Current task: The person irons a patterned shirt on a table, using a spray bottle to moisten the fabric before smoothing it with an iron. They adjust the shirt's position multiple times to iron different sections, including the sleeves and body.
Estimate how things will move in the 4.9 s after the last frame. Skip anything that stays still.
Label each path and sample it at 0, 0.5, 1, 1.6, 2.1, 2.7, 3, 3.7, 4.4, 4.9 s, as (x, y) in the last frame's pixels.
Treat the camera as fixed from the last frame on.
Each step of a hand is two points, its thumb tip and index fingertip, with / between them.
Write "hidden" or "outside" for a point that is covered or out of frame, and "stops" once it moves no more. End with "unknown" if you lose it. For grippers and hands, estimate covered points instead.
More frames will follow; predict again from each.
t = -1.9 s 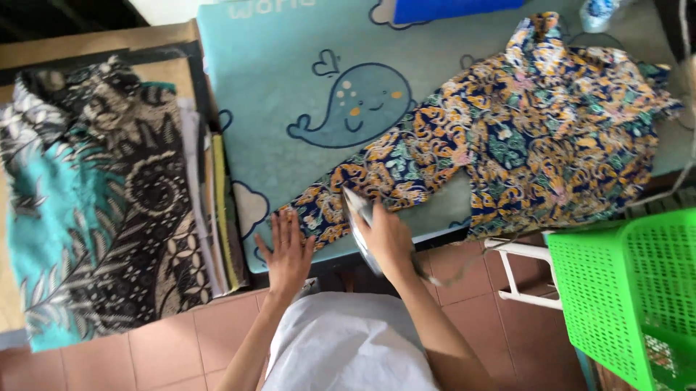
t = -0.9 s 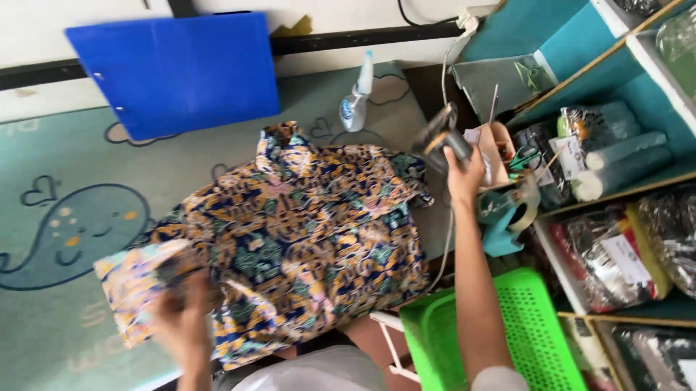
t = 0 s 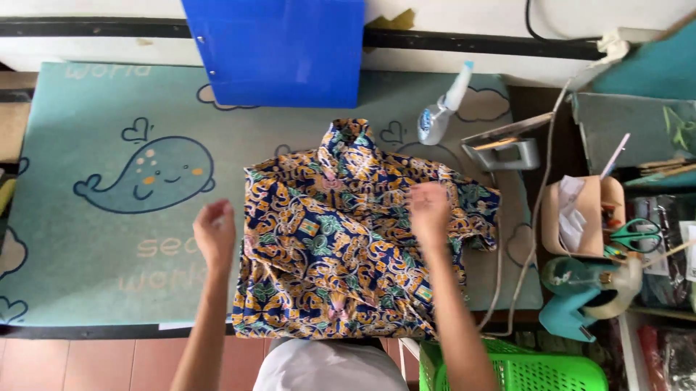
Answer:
navy and orange patterned shirt: (348, 241) (359, 242) (359, 239) (376, 273) (356, 358) outside outside (123, 340) (131, 261) (130, 243)
left hand: (229, 208)/(227, 202) (278, 209)/(286, 203) (360, 151)/(401, 140) (398, 173)/(394, 168) (265, 382)/(255, 371) outside outside outside (195, 218)/(198, 202) (270, 219)/(260, 190)
right hand: (415, 191)/(420, 186) (273, 207)/(289, 205) (320, 264)/(328, 256) (395, 368)/(415, 361) outside outside/(436, 389) outside (256, 239)/(273, 243) (331, 302)/(335, 301) (414, 232)/(414, 232)

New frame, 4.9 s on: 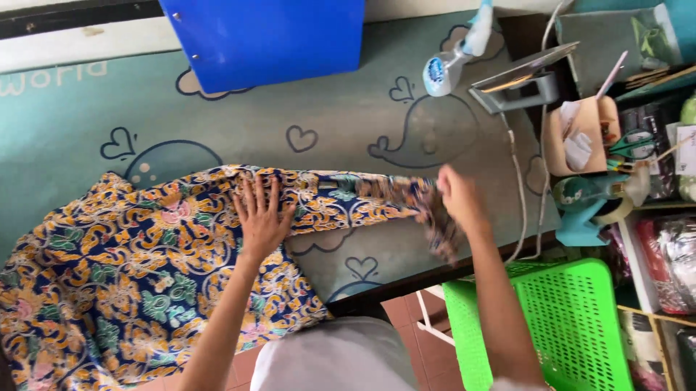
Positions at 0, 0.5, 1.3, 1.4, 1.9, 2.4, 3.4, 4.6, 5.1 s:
navy and orange patterned shirt: (163, 272) (185, 257) (180, 262) stops
grey clothes iron: (520, 85) (520, 85) (508, 84) (512, 81) (357, 210) (338, 189) (405, 185) (509, 110) (523, 111)
left hand: (297, 207)/(276, 180) (337, 201)/(318, 175) (363, 200)/(344, 174) (361, 211)/(347, 185) (296, 258)/(281, 230) (307, 198)/(288, 174) (329, 202)/(318, 172) (418, 197)/(399, 165) (418, 199)/(398, 167)
right hand: (442, 186)/(442, 186) (450, 169)/(469, 173) (518, 91)/(535, 85) (519, 88)/(534, 80) (337, 233)/(344, 215) (318, 182)/(337, 179) (389, 174)/(401, 174) (514, 95)/(527, 108) (530, 121)/(538, 125)

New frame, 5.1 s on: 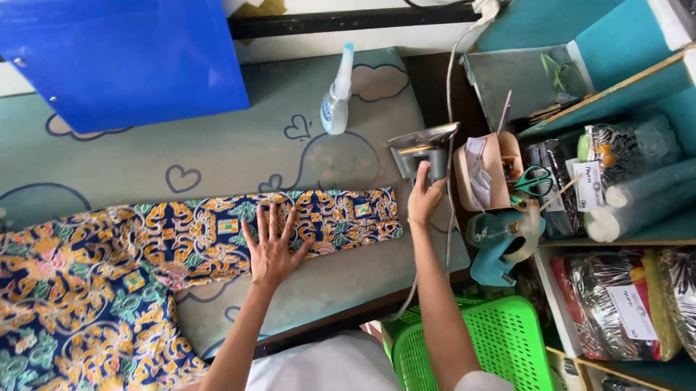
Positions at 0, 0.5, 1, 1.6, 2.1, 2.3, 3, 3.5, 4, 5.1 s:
navy and orange patterned shirt: (87, 293) (49, 326) (4, 362) (55, 329) (84, 319) (150, 297) (229, 253) (223, 247) (241, 248) (232, 253)
grey clothes iron: (422, 150) (425, 154) (425, 154) (425, 154) (425, 154) (425, 154) (425, 154) (425, 154) (425, 154) (410, 127)
left hand: (314, 241)/(294, 208) (297, 286)/(283, 256) (47, 326)/(49, 323) outside outside outside (113, 192)/(91, 186) (129, 347)/(125, 349) (131, 383)/(143, 383) (212, 294)/(186, 269)
right hand: (424, 160)/(437, 164) (371, 209)/(385, 210) (69, 283)/(97, 273) (205, 239)/(227, 234) (231, 236)/(244, 227) (309, 218)/(320, 213) (399, 209)/(412, 214) (329, 285)/(340, 296) (389, 277)/(398, 274) (410, 139)/(434, 136)

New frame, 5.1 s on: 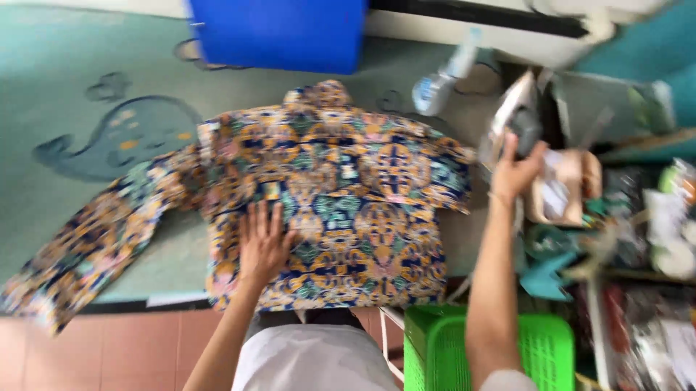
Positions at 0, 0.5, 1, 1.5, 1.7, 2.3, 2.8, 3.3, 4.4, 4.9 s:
navy and orange patterned shirt: (321, 201) (310, 210) (279, 225) (208, 216) (201, 207) (256, 192) stops
grey clothes iron: (515, 122) (301, 226) (163, 211) (115, 189) (127, 193) (129, 193) (143, 176) (144, 168) (75, 235) (155, 177)
left hand: (296, 232)/(279, 204) (84, 268)/(53, 254) outside outside outside (101, 263)/(100, 257) (118, 258)/(127, 255) (183, 235)/(184, 231) (11, 246)/(8, 242) (13, 276)/outside
right hand: (512, 133)/(535, 136) (295, 213)/(318, 209) (152, 191)/(185, 193) (92, 196)/(120, 180) (109, 207)/(126, 183) (106, 203)/(134, 199) (125, 181)/(139, 156) (125, 179)/(142, 156) (42, 233)/(73, 237) (143, 157)/(171, 167)

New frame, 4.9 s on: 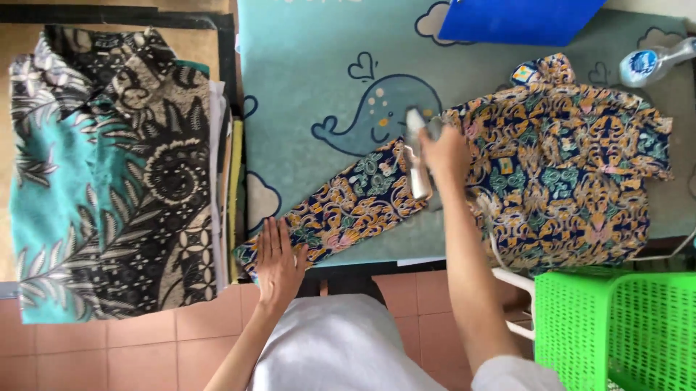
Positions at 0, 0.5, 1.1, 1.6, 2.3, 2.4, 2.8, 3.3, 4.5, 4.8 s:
navy and orange patterned shirt: (544, 174) (544, 174) (544, 174) (525, 169) (518, 160) (517, 156) (511, 165) (527, 158) (544, 175) (544, 175)
grey clothes iron: (424, 154) (380, 181) (380, 194) (376, 199) (382, 198) (376, 203) (326, 231) (345, 218) (440, 126) (558, 192)
left hand: (309, 244)/(284, 220) (312, 257)/(274, 223) (306, 260)/(265, 220) (266, 263)/(257, 275) (294, 275)/(276, 274) (274, 276)/(272, 281) (265, 272)/(263, 278) (260, 272)/(259, 277) (375, 248)/(348, 227) (394, 249)/(383, 228)
right hand: (417, 136)/(431, 144) (373, 171)/(383, 175) (373, 175)/(387, 181) (354, 209)/(372, 198) (380, 225)/(374, 204) (369, 232)/(368, 211) (318, 259)/(316, 239) (339, 250)/(339, 226) (424, 121)/(440, 116) (550, 172)/(562, 175)

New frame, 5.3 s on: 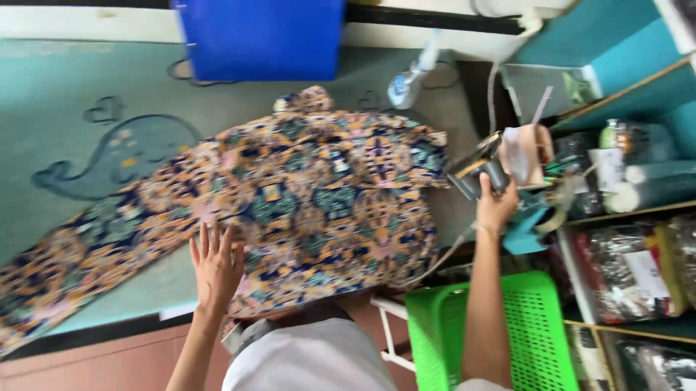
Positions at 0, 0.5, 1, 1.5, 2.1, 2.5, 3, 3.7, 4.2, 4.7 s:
navy and orange patterned shirt: (315, 206) (315, 206) (314, 199) (269, 206) (131, 231) (107, 222) (147, 226) (187, 239) (172, 231) (186, 219)
grey clothes iron: (478, 168) (476, 131) (488, 135) stops
left hand: (241, 246)/(232, 227) (270, 226)/(265, 207) (152, 185)/(136, 172) (72, 276)/(45, 290) outside (155, 281)/(146, 269) (327, 296)/(298, 255) (331, 292)/(320, 280) (330, 292)/(324, 284) (350, 225)/(343, 221)
right hand: (482, 173)/(496, 174) (481, 137)/(488, 139) (368, 124)/(375, 104) (311, 118)/(313, 110) (85, 110)/(77, 106) (164, 143)/(163, 134) (339, 207)/(350, 190) (355, 207)/(362, 205) (368, 200)/(375, 188) (365, 132)/(369, 126)

